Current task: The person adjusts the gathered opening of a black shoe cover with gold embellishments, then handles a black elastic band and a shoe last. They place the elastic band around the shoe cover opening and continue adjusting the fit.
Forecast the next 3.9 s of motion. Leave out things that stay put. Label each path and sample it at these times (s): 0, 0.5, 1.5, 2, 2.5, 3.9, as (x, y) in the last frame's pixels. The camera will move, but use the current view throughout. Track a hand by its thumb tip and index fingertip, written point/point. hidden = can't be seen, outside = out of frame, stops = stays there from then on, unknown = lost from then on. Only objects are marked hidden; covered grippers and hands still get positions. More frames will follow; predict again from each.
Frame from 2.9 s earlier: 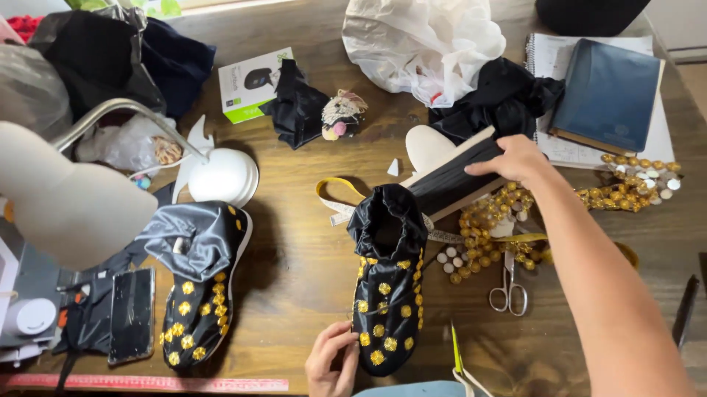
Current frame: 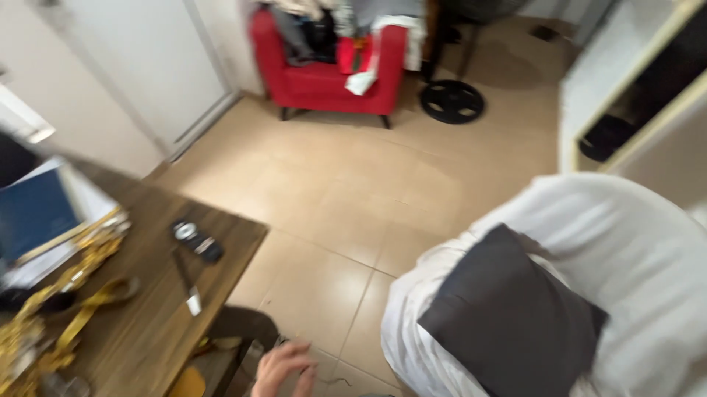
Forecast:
thin black elastic strip: hidden (269, 393) outside outside outside outside
bunch of gold embellishment trim: (50, 292) (50, 292) (50, 292) outside (149, 215) (90, 285)
left hand: (314, 364)/(318, 364) (238, 396)/(246, 393) unknown

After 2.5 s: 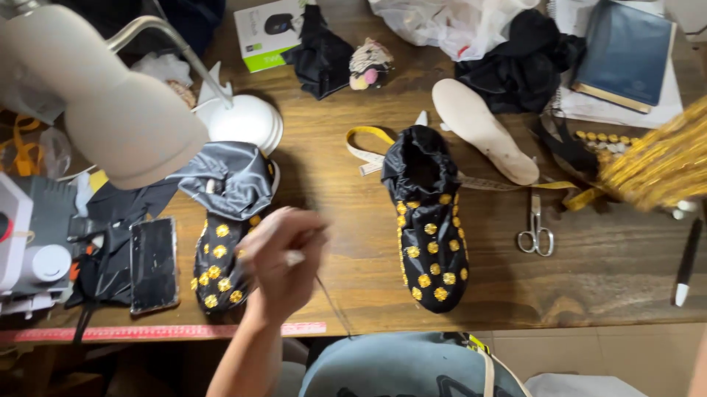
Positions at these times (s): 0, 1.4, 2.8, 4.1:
black gold-studded shoe with gathered black opening: (426, 221) (434, 223) (431, 224) (371, 213)
thin black elastic strip: (329, 298) (349, 273) (348, 273) hidden
bunch of gold embellishment trim: (663, 160) (607, 188) stops
left hand: (329, 234)/(329, 221) (402, 141)/(412, 130) (368, 178)/(362, 166) (386, 274)/(363, 240)
right hand: (662, 154)/(667, 132) (469, 158)/(454, 151) (486, 160)/(488, 148) (412, 188)/(382, 200)

